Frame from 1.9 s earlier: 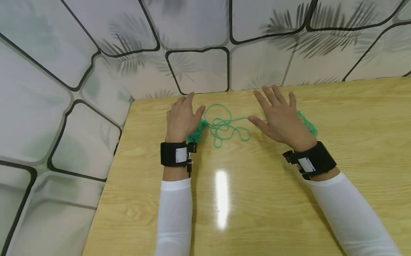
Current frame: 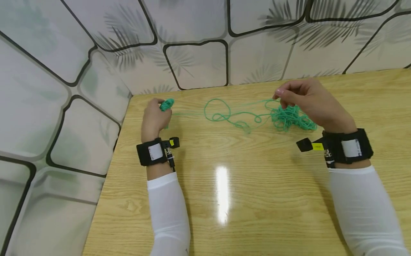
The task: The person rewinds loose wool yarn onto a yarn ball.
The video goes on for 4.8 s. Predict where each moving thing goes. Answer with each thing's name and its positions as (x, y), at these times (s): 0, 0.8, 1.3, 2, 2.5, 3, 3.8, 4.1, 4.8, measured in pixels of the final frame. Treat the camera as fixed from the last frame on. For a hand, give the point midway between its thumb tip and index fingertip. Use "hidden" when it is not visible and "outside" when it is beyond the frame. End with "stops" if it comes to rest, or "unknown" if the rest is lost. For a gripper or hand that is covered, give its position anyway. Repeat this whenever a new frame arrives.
green yarn ball: (166, 106) (173, 115) (179, 124) stops
loose green yarn: (266, 116) (263, 117) (260, 120) (254, 119) (271, 116) (274, 116) (279, 116) (284, 115) (281, 128)
left hand: (166, 105) (194, 99) (253, 110) (242, 109) (168, 98) (198, 103) (217, 88) (211, 88) (279, 114)
right hand: (277, 96) (266, 98) (253, 105) (252, 108) (279, 93) (286, 91) (291, 89) (298, 81) (262, 98)

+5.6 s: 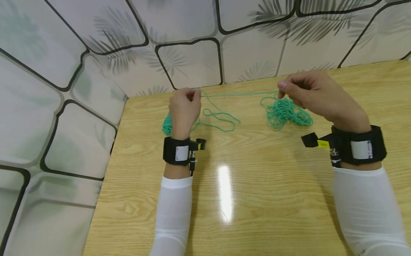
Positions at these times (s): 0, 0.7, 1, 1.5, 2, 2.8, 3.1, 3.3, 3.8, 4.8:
loose green yarn: (276, 112) (273, 121) (281, 114) (274, 122) (271, 124) (274, 124) (287, 126) (287, 125) (277, 129) (277, 131)
left hand: (200, 92) (248, 107) (194, 89) (259, 106) (186, 96) (226, 98) (194, 95) (211, 93) (250, 106) (253, 102)
right hand: (281, 93) (259, 105) (278, 93) (258, 106) (287, 88) (272, 100) (283, 95) (277, 97) (261, 106) (261, 106)

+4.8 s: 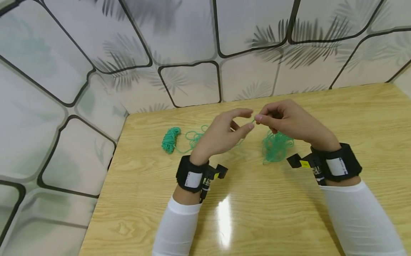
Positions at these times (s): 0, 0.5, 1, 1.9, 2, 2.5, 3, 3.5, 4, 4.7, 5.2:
loose green yarn: (275, 146) (279, 140) (274, 135) (285, 138) (287, 140) (262, 143) (253, 151) (277, 136) (283, 135) (275, 144) (271, 147)
left hand: (251, 118) (210, 107) (218, 107) (182, 101) (180, 103) (261, 118) (251, 124) (212, 106) (228, 110) (194, 101) (248, 111)
right hand: (259, 121) (269, 116) (263, 119) (281, 120) (282, 119) (256, 123) (244, 129) (285, 112) (279, 116) (276, 110) (256, 118)

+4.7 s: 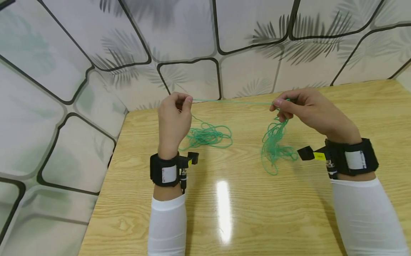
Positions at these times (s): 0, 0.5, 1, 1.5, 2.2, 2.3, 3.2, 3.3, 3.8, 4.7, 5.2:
loose green yarn: (275, 142) (270, 146) (274, 146) (281, 145) (277, 147) (279, 145) (279, 149) (278, 149) (281, 149) (290, 144) (289, 145)
left hand: (193, 99) (247, 109) (231, 109) (178, 97) (237, 114) (220, 105) (240, 107) (262, 122) (186, 96) (135, 100) (203, 106)
right hand: (276, 108) (255, 116) (265, 111) (283, 103) (270, 107) (277, 104) (278, 103) (274, 105) (300, 91) (331, 96) (292, 108)

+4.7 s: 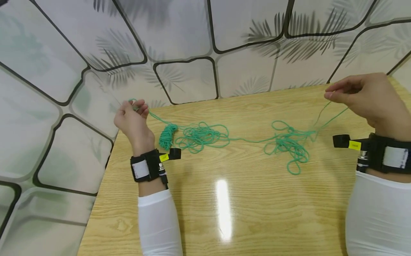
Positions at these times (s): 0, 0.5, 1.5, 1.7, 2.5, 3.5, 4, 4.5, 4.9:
loose green yarn: (286, 142) (285, 143) (287, 143) (287, 143) (281, 143) (279, 142) (281, 141) (274, 140) (272, 141)
left hand: (131, 101) (199, 105) (171, 94) (169, 100) (249, 113) (236, 99) (200, 91) (218, 94) (247, 116)
right hand: (326, 94) (288, 106) (316, 79) (355, 65) (255, 104) (261, 102) (273, 94) (265, 98) (251, 111)

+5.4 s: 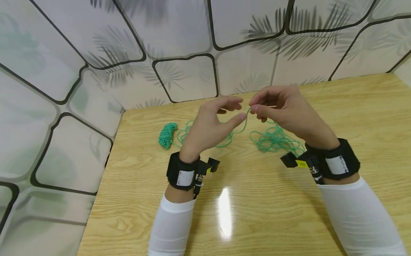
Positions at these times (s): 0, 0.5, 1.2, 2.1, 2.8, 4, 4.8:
loose green yarn: (273, 139) (270, 138) (265, 136) (261, 142) (260, 143) (266, 136) (265, 134)
left hand: (245, 110) (219, 101) (228, 102) (188, 92) (253, 113) (243, 103) (188, 93)
right hand: (252, 108) (258, 104) (255, 105) (273, 95) (248, 111) (255, 105) (263, 100)

